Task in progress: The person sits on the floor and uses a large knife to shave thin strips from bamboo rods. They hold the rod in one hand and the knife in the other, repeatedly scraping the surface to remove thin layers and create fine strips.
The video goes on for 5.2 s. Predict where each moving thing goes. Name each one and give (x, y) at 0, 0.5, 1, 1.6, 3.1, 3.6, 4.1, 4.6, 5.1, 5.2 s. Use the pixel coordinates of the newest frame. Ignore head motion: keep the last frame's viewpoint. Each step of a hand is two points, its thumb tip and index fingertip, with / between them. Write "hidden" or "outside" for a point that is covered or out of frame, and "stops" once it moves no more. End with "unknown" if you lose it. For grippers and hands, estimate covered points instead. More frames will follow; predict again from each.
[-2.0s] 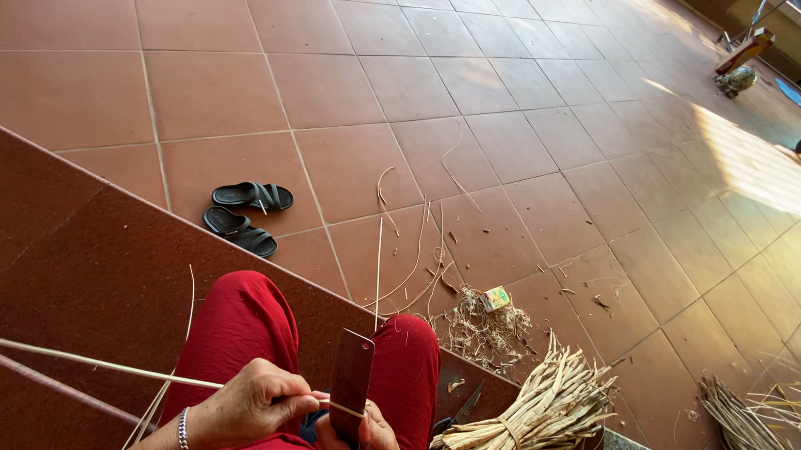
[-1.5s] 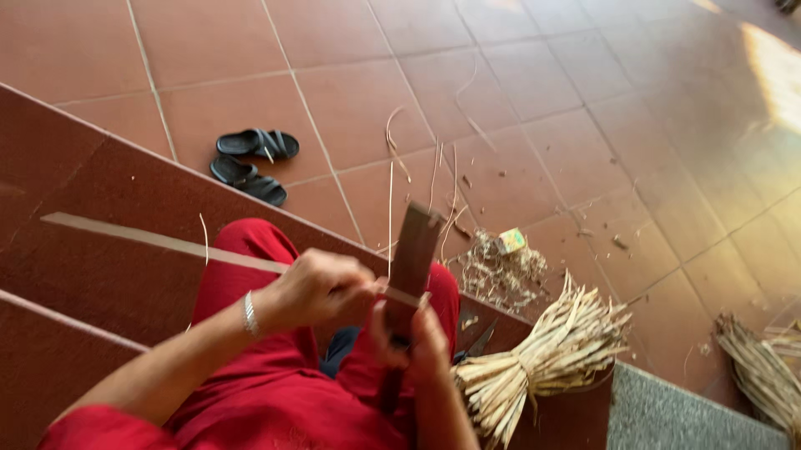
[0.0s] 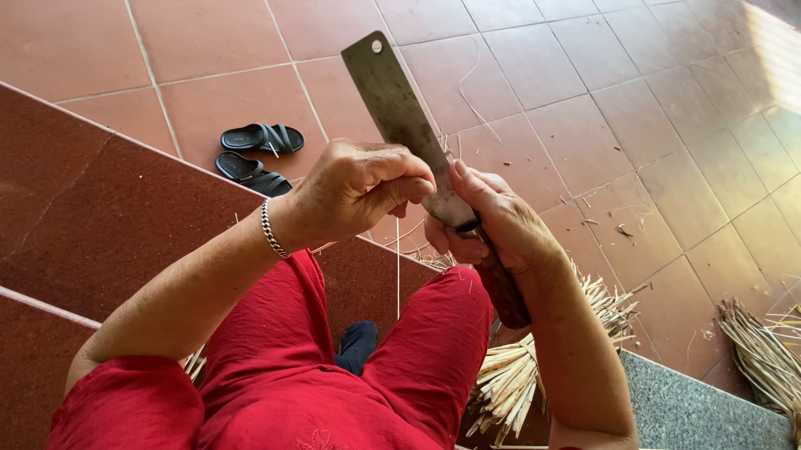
cleaver knife with red-brown handle: (436, 181) (457, 176) (424, 194) (371, 216) (467, 220) (488, 283) (526, 396) (520, 249) (503, 233) (496, 232)
long thin bamboo strip: (436, 188) (328, 211) (319, 202) (354, 196) (409, 201) (628, 440) (407, 398) (381, 259) (353, 233) (352, 236)
shorter thin bamboo strip: hidden hidden hidden hidden hidden hidden hidden (477, 253) (461, 226) (455, 223)
left hand: (426, 194)/(426, 189) (289, 215)/(295, 220) (293, 198)/(301, 201) (355, 209)/(360, 209) (405, 211)/(401, 169) unknown
right hand: (458, 157)/(430, 197) (476, 146)/(427, 161) (449, 184)/(418, 202) (382, 202)/(365, 222) (495, 219)/(448, 197) (541, 416)/(442, 396) (548, 408)/(451, 387) (540, 251)/(488, 240) (524, 228)/(487, 218) (518, 223)/(481, 212)

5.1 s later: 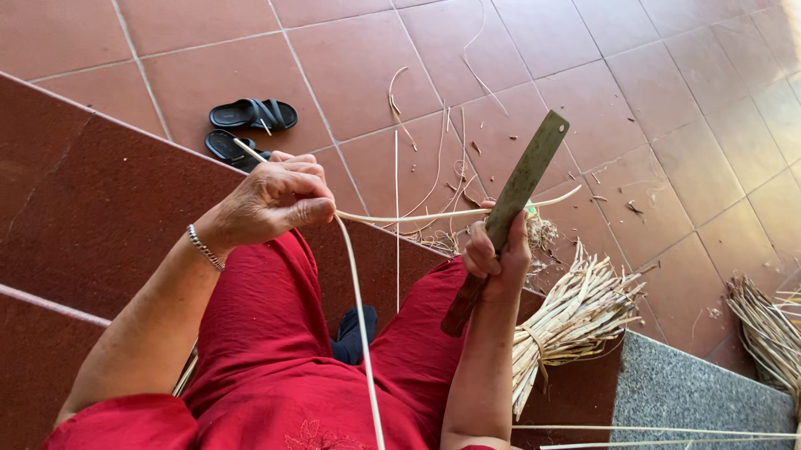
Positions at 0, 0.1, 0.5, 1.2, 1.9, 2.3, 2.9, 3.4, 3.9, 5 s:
cleaver knife with red-brown handle: (504, 219) (496, 218) (389, 226) (382, 196) (398, 201) (360, 218) (379, 215) (394, 216) (390, 242) (359, 259)
long thin bamboo strip: (339, 222) (339, 226) (333, 232) (322, 227) (326, 238) (349, 264) (354, 294) (350, 316) (322, 187) (200, 199)
shorter thin bamboo strip: (457, 214) (450, 210) (504, 231) (397, 182) (417, 174) (453, 190) (407, 192) (412, 201) (419, 229) (394, 183)
left hand: (331, 211)/(325, 219) (330, 215)/(328, 222) (319, 223)/(317, 221) (310, 209)/(318, 206) (307, 206)/(311, 206) (321, 206)/(325, 206) (342, 206)/(348, 205) (342, 236)/(345, 252) (281, 219)/(294, 232) (305, 220)/(303, 221)
right hand: (526, 213)/(487, 202) (520, 207)/(480, 196) (418, 232)/(363, 206) (400, 179)/(357, 189) (416, 179)/(370, 178) (376, 202)/(337, 208) (391, 189)/(353, 198) (405, 184)/(378, 200) (396, 205)/(372, 223) (373, 254)/(347, 231)

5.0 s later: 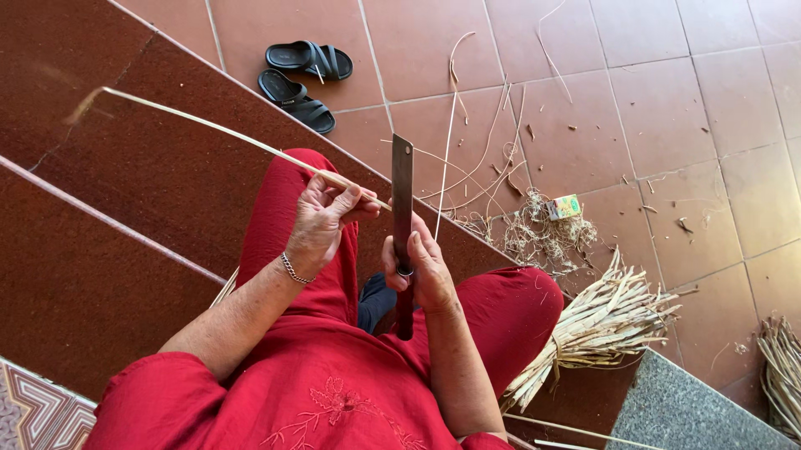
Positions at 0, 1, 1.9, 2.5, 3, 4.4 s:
cleaver knife with red-brown handle: (403, 231) (473, 208) (493, 219) (388, 229) (412, 225) (417, 223)
long thin bamboo strip: (257, 143) (298, 113) (464, 195) (483, 165) (472, 190) (450, 202)
left hand: (355, 182)/(353, 182) (295, 127)/(318, 121) (333, 230)/(343, 225) (364, 228)/(375, 231) (312, 250)/(320, 260) (305, 245)/(309, 210)
right hand: (419, 229)/(394, 200) (477, 209)/(469, 207) (496, 209)/(506, 179) (394, 231)/(394, 214) (418, 229)/(418, 215) (421, 222)/(426, 210)

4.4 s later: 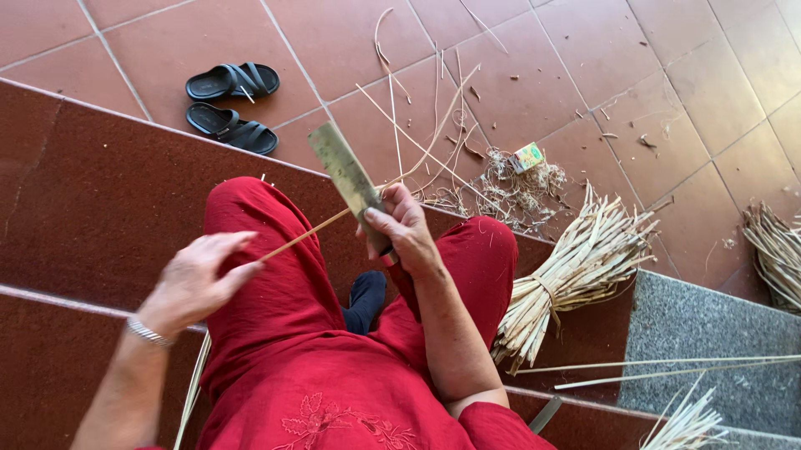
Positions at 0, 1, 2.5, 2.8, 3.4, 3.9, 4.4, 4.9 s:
cleaver knife with red-brown handle: (368, 212) (375, 212) (344, 219) (372, 206) (398, 198) (362, 216) (388, 202) (423, 196)
long thin bamboo strip: (394, 183) (352, 210) (300, 230) (295, 243) (264, 264) (269, 265) (244, 276) (220, 256)
left hand: (261, 265)/(256, 230) (290, 240)/(300, 237) (307, 228)/(314, 225) (288, 249)/(298, 248) (261, 268)/(270, 261) (265, 272)/(276, 262) (245, 284)/(254, 273) (216, 264)/(223, 252)
right hand: (370, 211)/(373, 197) (381, 215)/(383, 198) (348, 221)/(346, 204) (375, 208)/(370, 198) (403, 195)/(395, 184) (368, 216)/(366, 206) (395, 204)/(392, 198) (428, 189)/(421, 165)

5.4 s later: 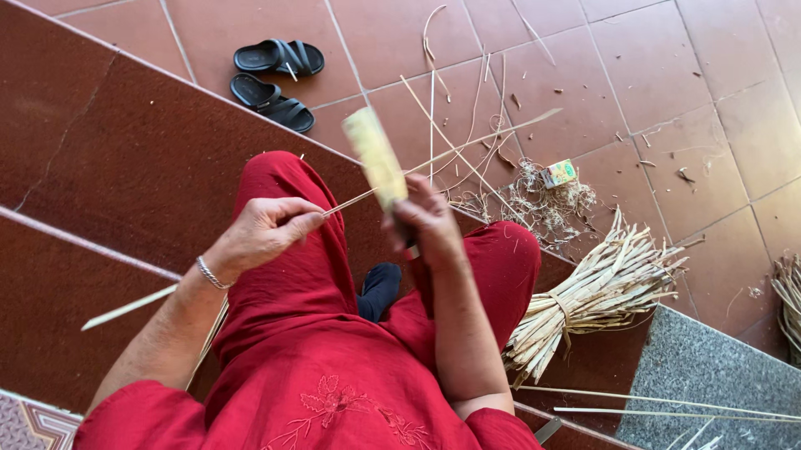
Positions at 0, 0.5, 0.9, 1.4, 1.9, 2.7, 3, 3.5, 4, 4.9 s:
cleaver knife with red-brown handle: (393, 200) (442, 195) (357, 221) (392, 206) (428, 197) (352, 226) (367, 216) (379, 209) (358, 222) (342, 229)
long thin bamboo strip: (328, 212) (335, 208) (415, 169) (411, 177) (396, 196) (386, 187) (357, 215) (345, 214) (337, 225) (315, 231)
left hand: (315, 221)/(324, 219) (293, 231)/(301, 230) (327, 223)/(334, 221) (296, 252)/(306, 248) (247, 274)/(259, 267) (332, 230)/(340, 221) (319, 246)/(325, 240) (293, 252)/(301, 245) (305, 253)/(309, 247) (317, 238)/(322, 232)
right hand: (398, 200)/(395, 176) (443, 182)/(442, 161) (363, 219)/(358, 207) (395, 204)/(397, 192) (431, 192)/(435, 179) (356, 222)/(355, 209) (373, 215)/(371, 205) (381, 209)/(379, 198) (362, 219)/(359, 210) (348, 226)/(348, 213)

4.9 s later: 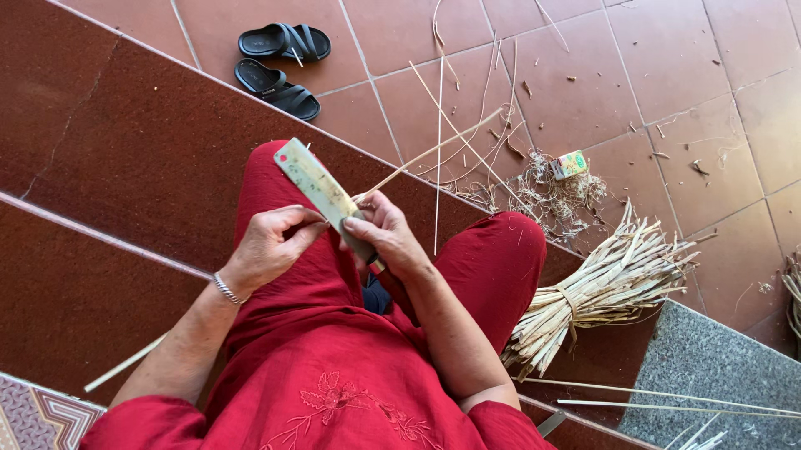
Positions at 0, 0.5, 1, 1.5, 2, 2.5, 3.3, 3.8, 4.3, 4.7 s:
cleaver knife with red-brown handle: (347, 221) (371, 206) (409, 194) (464, 181) (412, 175) (370, 186) (397, 174) (352, 198) (397, 182) (394, 189)
long thin bamboo strip: (319, 222) (303, 242) (271, 262) (210, 210) outside (351, 138) (392, 137) (384, 163) (369, 184) (351, 197)
left hand: (321, 230)/(326, 224) (307, 246)/(309, 246) (277, 266)/(280, 263) (202, 214)/(198, 214) outside (306, 138)/(313, 138) (310, 169)/(307, 165) (332, 188)/(335, 181) (289, 223)/(293, 223) (267, 234)/(274, 235)
right hand: (352, 219)/(353, 205) (379, 205)/(379, 196) (414, 191)/(415, 186) (471, 172)/(468, 140) (414, 164)/(404, 131) (365, 166)/(354, 140) (395, 156)/(387, 136) (358, 197)/(352, 180) (401, 181)/(401, 174) (400, 187)/(400, 179)

